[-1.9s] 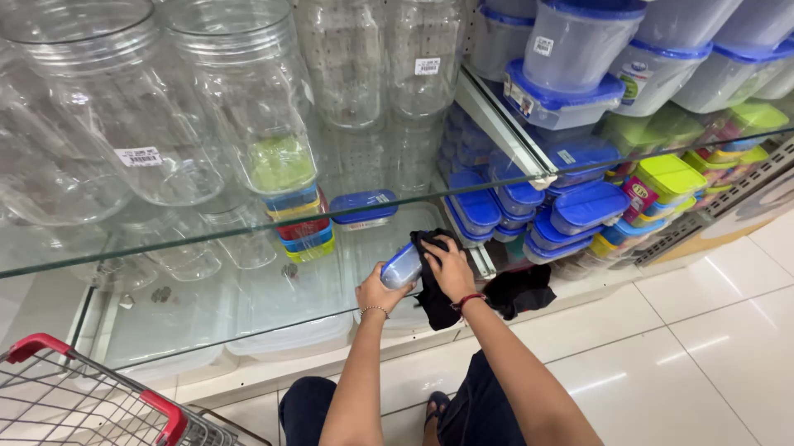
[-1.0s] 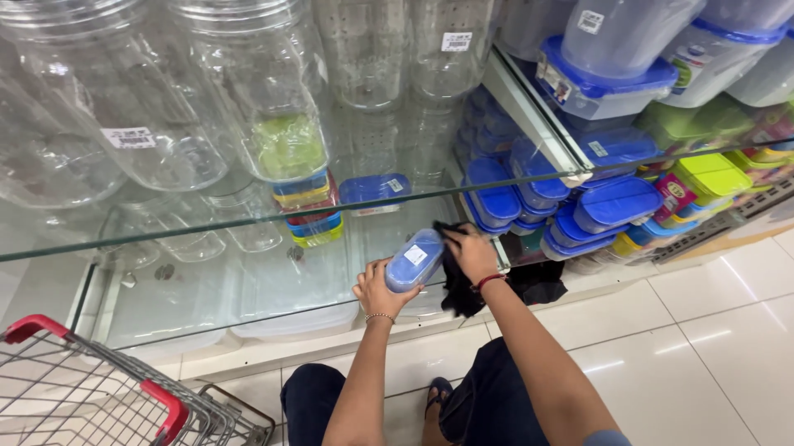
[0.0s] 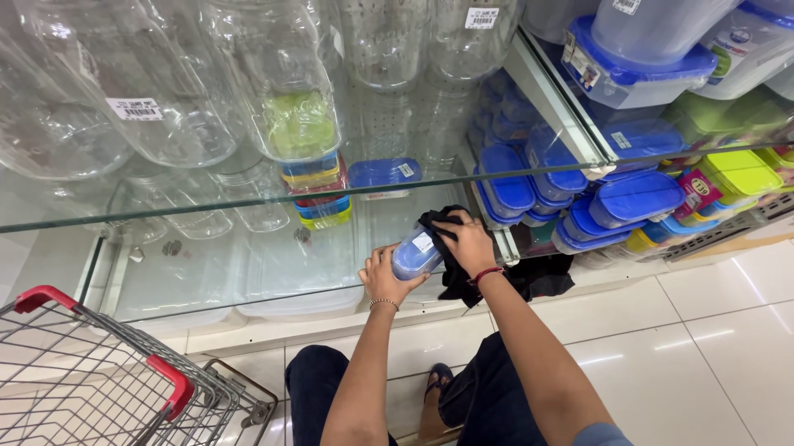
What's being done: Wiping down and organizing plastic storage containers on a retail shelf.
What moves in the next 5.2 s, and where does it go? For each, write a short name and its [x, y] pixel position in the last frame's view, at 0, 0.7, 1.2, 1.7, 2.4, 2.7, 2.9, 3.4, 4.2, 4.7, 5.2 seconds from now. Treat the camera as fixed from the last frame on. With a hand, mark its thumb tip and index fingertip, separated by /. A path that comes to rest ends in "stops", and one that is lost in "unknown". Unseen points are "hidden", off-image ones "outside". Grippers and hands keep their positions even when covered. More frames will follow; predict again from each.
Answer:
black cleaning cloth: [452, 258] [424, 253] [457, 268] [452, 288] [421, 242] [427, 242] [451, 235] [523, 262] [491, 248] [436, 242] [460, 246]
small blue-lidded container with lid sticker: [418, 254] [437, 253] [426, 256] [415, 227] [391, 156] stops
small blue-lidded container with plain lid: [506, 181] [506, 181] [506, 181] [506, 181] [506, 181] [506, 181] [506, 181] [512, 177] [445, 236] [438, 253] [434, 254]
left hand: [429, 279]/[400, 248] [425, 280]/[399, 263] [422, 272]/[395, 248] [383, 218]/[369, 225] [376, 172]/[361, 169] [382, 184]/[364, 172] [414, 199]/[406, 191] [515, 202]/[487, 191] [417, 225]/[417, 224] [432, 282]/[406, 244] [434, 281]/[405, 245]
right hand: [441, 237]/[434, 223] [425, 273]/[409, 261] [448, 228]/[461, 215] [452, 230]/[454, 234] [426, 165]/[433, 158] [426, 175]/[438, 165] [476, 179]/[483, 170] [550, 210]/[544, 208] [530, 192]/[522, 200] [426, 250]/[434, 223] [453, 238]/[453, 219]

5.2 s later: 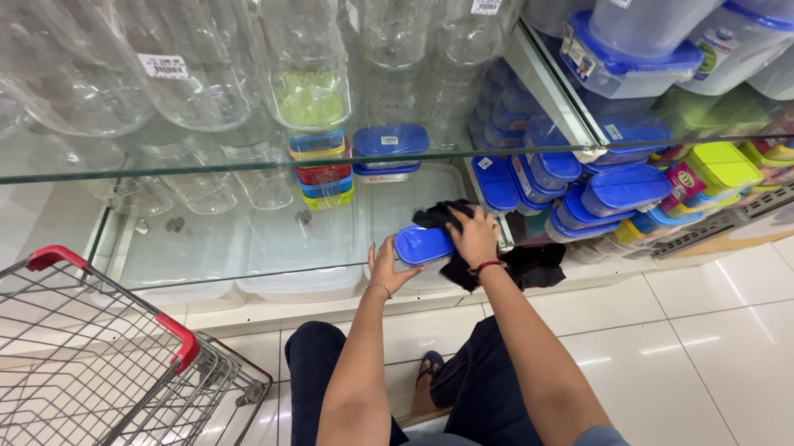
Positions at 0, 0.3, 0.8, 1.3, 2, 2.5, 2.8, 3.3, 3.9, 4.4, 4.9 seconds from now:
black cleaning cloth: [452, 235] [406, 230] [454, 224] [450, 224] [434, 219] [421, 224] [415, 230] [415, 227] [437, 228] [442, 226] [434, 238]
small blue-lidded container with plain lid: [426, 244] [433, 235] [419, 242] [425, 242] [420, 233] [431, 232] [433, 229] [431, 227] [417, 242] stops
left hand: [425, 270]/[398, 235] [417, 267]/[395, 230] [423, 268]/[396, 235] [424, 268]/[395, 236] [423, 244]/[406, 222] [423, 259]/[404, 236] [424, 260]/[403, 248] [411, 251]/[404, 241] [424, 261]/[395, 223] stops
right hand: [444, 228]/[445, 209] [404, 242]/[402, 221] [438, 230]/[440, 211] [450, 226]/[451, 208] [425, 223]/[419, 205] [419, 242]/[405, 218] [424, 247]/[409, 225] [417, 254]/[405, 228] [435, 239]/[428, 219] [435, 226]/[430, 209] [429, 235]/[423, 214]

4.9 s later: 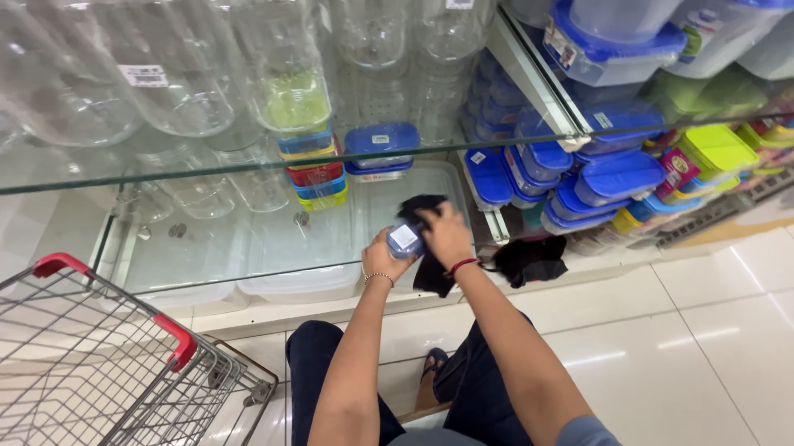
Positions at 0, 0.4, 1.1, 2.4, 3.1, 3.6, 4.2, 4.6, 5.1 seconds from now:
black cleaning cloth: [429, 235] [449, 231] [449, 238] [459, 222] [501, 225] [464, 234] [375, 260] [364, 241] [397, 228]
small blue-lidded container with plain lid: [407, 239] [388, 221] [387, 121] [367, 132] stops
small blue-lidded container with corner sticker: [488, 176] [488, 176] [488, 176] [488, 176] [481, 184] [421, 226] [391, 230] [397, 228] [384, 238]
left hand: [416, 256]/[391, 228] [352, 219]/[364, 222] [368, 140]/[346, 132] [422, 198]/[419, 190] [472, 207]/[457, 203] [391, 227]/[384, 218] [390, 259]/[360, 229] [391, 262]/[372, 233] [391, 266]/[360, 233]
right hand: [423, 232]/[417, 211] [437, 204]/[444, 191] [408, 131]/[421, 119] [452, 235]/[455, 207] [499, 229]/[493, 201] [466, 213]/[469, 187] [373, 244]/[364, 230] [369, 253]/[358, 239] [404, 229]/[401, 214]

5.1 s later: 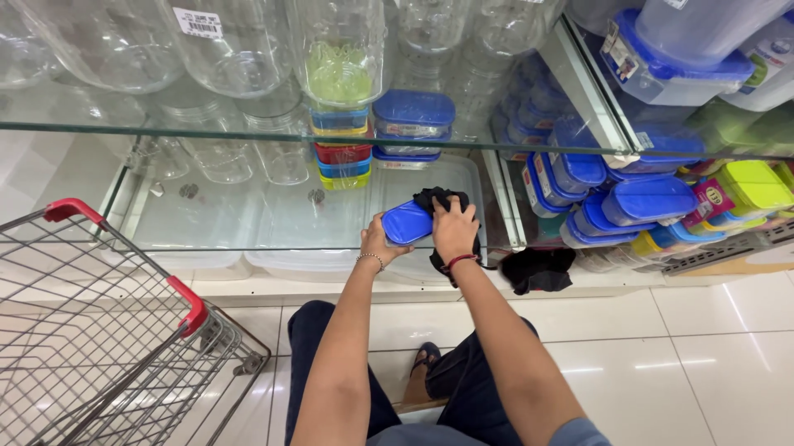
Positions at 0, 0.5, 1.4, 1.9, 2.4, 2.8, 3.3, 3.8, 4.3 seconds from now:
black cleaning cloth: [444, 211] [445, 233] [457, 253] [423, 232] [468, 224] [468, 224] [468, 224] [468, 224] [453, 281]
small blue-lidded container with corner sticker: [413, 222] [410, 222] [417, 209] [409, 218] [425, 204] [430, 92] [413, 99] stops
left hand: [413, 251]/[386, 215] [414, 240]/[384, 210] [411, 224]/[387, 219] [389, 216]/[386, 217] [380, 200]/[392, 231] [407, 111]/[399, 127] [438, 246]/[446, 219] [433, 275]/[444, 241] [407, 358]/[413, 331]
right hand: [436, 216]/[434, 200] [433, 211]/[427, 200] [466, 212]/[471, 203] [415, 222]/[408, 207] [437, 219]/[455, 176] [459, 101]/[472, 113] [464, 229]/[468, 227] [462, 260]/[465, 235] [438, 345]/[439, 326]

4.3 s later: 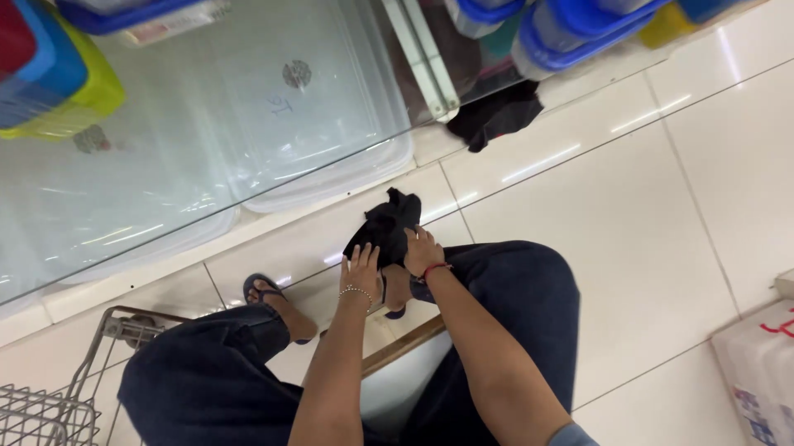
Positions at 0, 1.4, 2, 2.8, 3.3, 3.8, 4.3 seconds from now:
black cleaning cloth: [387, 228] [400, 230] [408, 250] hidden hidden hidden hidden
small clear container with blue lid: outside outside outside outside [517, 11] outside outside
left hand: [376, 281]/[375, 247] [386, 282]/[381, 253] [391, 240]/[380, 224] [474, 150]/[477, 76] [514, 70]/[495, 9] outside outside
right hand: [409, 252]/[407, 228] [402, 272]/[398, 261] [405, 217]/[416, 205] [652, 39]/outside [637, 43]/outside outside outside

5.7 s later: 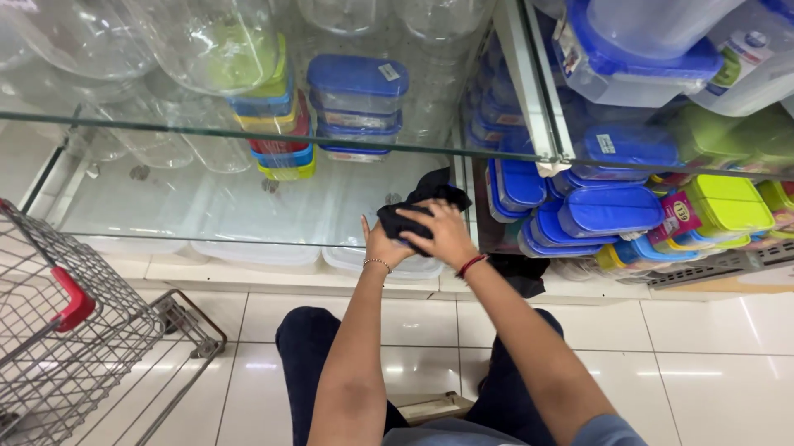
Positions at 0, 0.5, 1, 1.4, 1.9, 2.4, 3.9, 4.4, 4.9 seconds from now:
black cleaning cloth: [419, 211] [411, 219] [456, 187] [440, 199] [451, 192] [440, 213] stops
small blue-lidded container with corner sticker: [357, 82] [357, 82] [357, 82] [357, 82] [357, 82] [357, 82] [357, 82] [357, 82] [368, 99]
small clear container with blue lid: [412, 223] [424, 204] [425, 224] [411, 227] [416, 211] [395, 165] [365, 48] [371, 65] [380, 73]
left hand: [426, 250]/[403, 213] [418, 241]/[404, 213] [413, 221]/[400, 217] [425, 252]/[399, 215] [407, 217]/[386, 210] [386, 203]/[367, 158] [336, 93]/[316, 82] [334, 135]/[329, 132] [344, 142]/[336, 144]
right hand: [402, 235]/[398, 210] [397, 232]/[399, 209] [451, 183]/[464, 161] [416, 206]/[423, 179] [449, 196]/[463, 170] [456, 135]/[445, 139] [419, 51]/[422, 49] [417, 118]/[414, 123] [419, 131]/[414, 132]

